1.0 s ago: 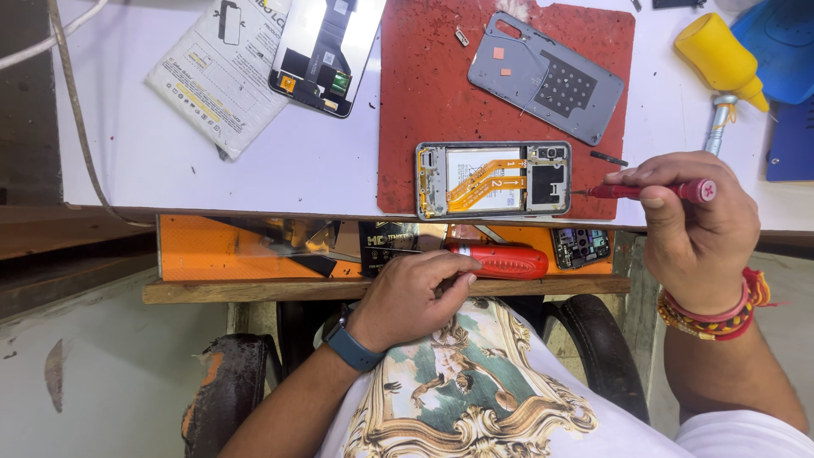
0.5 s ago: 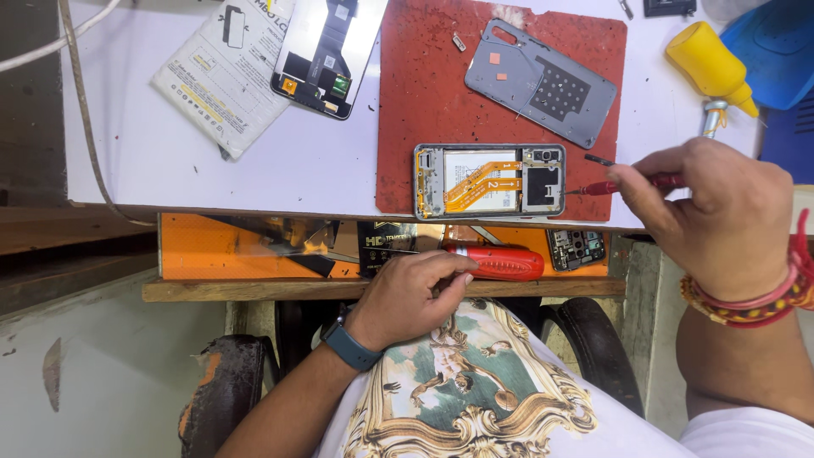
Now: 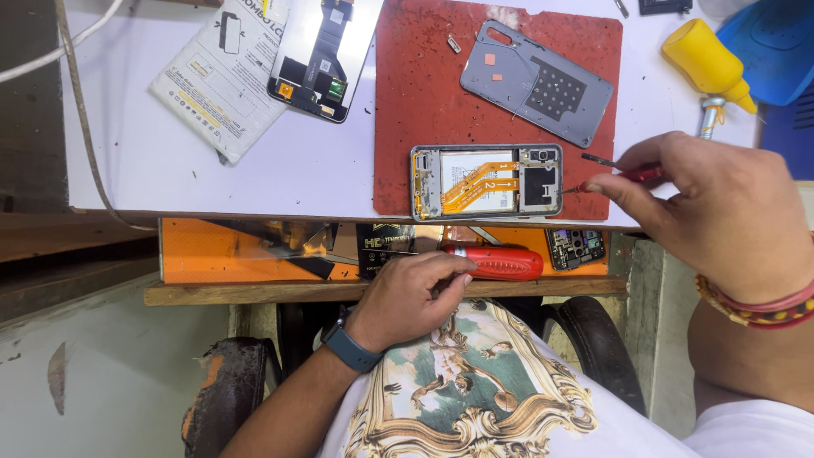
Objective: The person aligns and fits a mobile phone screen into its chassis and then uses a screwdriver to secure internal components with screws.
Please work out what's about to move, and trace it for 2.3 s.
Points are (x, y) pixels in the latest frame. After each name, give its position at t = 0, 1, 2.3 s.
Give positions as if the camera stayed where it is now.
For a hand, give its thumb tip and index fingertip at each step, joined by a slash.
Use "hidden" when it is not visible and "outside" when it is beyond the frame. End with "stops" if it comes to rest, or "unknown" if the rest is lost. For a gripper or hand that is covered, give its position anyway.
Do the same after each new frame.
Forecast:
red screwdriver: (631, 178) (626, 176) (662, 82)
right hand: (601, 192)/(622, 163) (600, 195)/(620, 155) (632, 102)/(650, 46)

